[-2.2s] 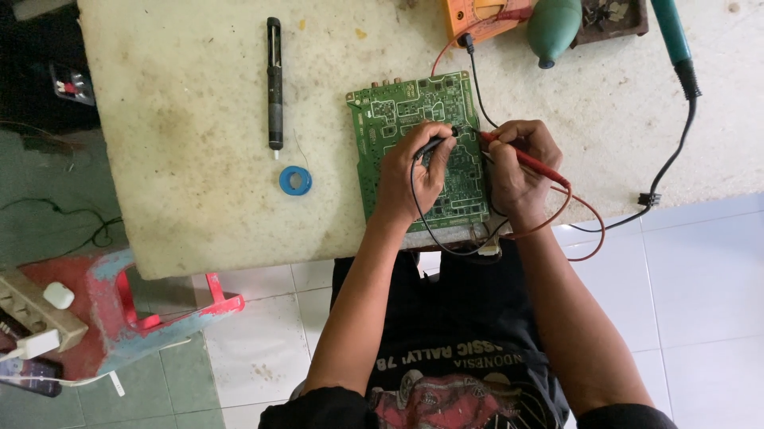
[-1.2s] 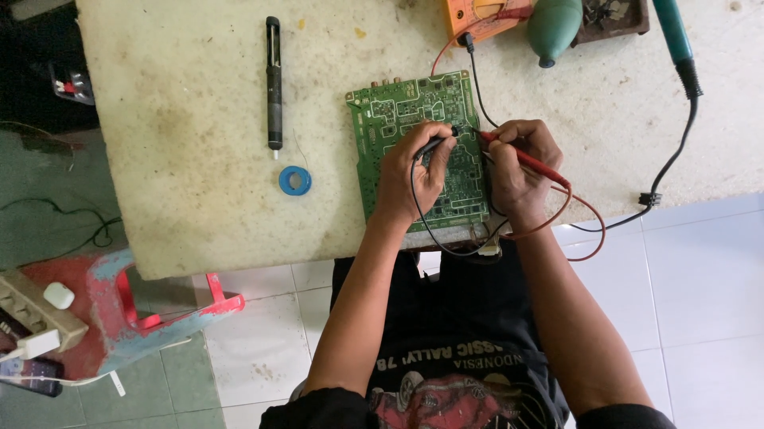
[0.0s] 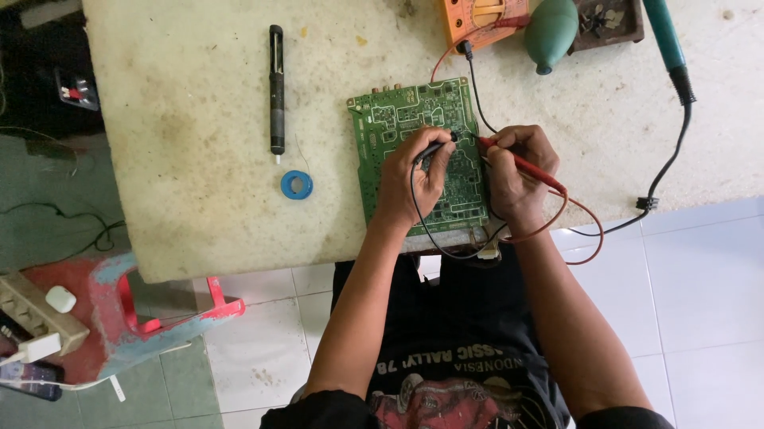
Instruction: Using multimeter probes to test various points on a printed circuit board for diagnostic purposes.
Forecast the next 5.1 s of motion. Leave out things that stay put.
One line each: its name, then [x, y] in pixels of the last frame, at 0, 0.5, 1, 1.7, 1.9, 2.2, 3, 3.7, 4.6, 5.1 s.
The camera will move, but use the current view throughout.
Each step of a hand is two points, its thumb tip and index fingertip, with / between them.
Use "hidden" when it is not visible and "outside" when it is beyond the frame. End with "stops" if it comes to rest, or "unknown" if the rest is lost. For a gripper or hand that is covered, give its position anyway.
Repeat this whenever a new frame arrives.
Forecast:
red multimeter probe: [521, 163] [530, 161] [523, 145] [537, 136] [535, 137] [534, 138] [530, 145] [499, 154] [525, 159] [519, 162]
black multimeter probe: [436, 145] [427, 142] [415, 137] [421, 143] [420, 145] [422, 148] [409, 144] [418, 149] [406, 146] [409, 149]
left hand: [450, 144]/[450, 137] [438, 140]/[439, 133] [420, 137]/[420, 130] [434, 140]/[431, 132] [437, 142]/[433, 136] [437, 143]/[435, 137] [421, 140]/[418, 136] [430, 143]/[433, 130] [415, 143]/[416, 137] [417, 145]/[416, 144]
right hand: [493, 148]/[498, 146] [536, 137]/[532, 124] [507, 124]/[507, 116] [522, 124]/[516, 112] [520, 127]/[515, 113] [519, 128]/[515, 117] [512, 134]/[505, 121] [471, 143]/[474, 131] [503, 144]/[507, 138] [494, 150]/[496, 143]

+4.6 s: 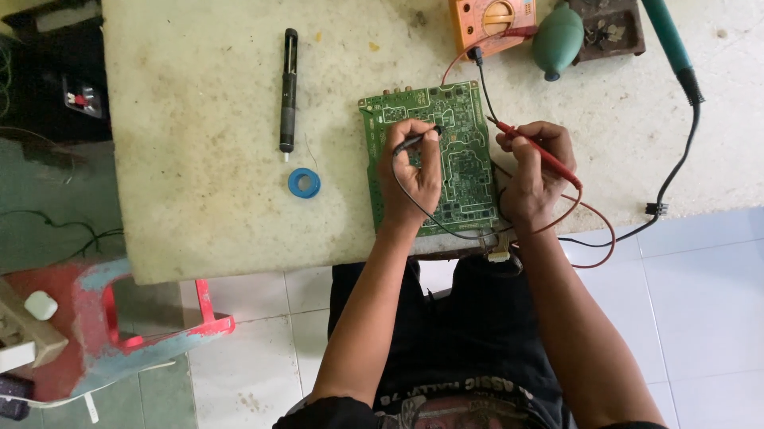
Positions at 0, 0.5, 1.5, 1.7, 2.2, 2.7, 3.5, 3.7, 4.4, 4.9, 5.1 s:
red multimeter probe: [538, 153] [532, 157] [531, 158] [535, 156] [544, 160] [535, 172] [540, 182] stops
black multimeter probe: [419, 137] [422, 140] [417, 140] [418, 140] [429, 148] [433, 148] [436, 148] [444, 152] stops
left hand: [429, 134]/[429, 128] [431, 136]/[429, 135] [426, 136]/[423, 136] [426, 136]/[423, 136] [439, 145]/[434, 144] [444, 146]/[441, 144] [449, 146]/[445, 145] [459, 152]/[454, 151] stops
right hand: [517, 138]/[519, 133] [507, 145]/[509, 138] [504, 146]/[506, 139] [511, 146]/[511, 137] [525, 149]/[524, 140] [508, 162]/[515, 155] [515, 168]/[520, 167] stops

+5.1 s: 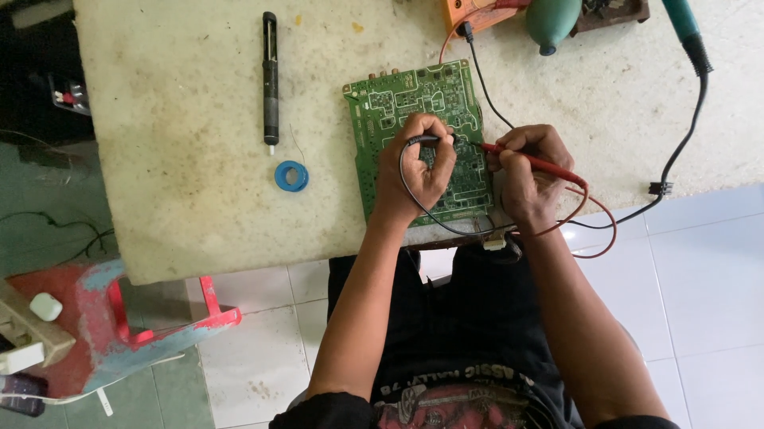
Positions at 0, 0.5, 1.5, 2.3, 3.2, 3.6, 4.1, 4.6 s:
red multimeter probe: [532, 162] [531, 162] [531, 162] [532, 162] [552, 105] [540, 110] stops
right hand: [504, 149]/[510, 150] [504, 150]/[509, 149] [504, 148]/[509, 149] [504, 149]/[509, 149] [526, 122]/[541, 93] [508, 125]/[513, 110] stops

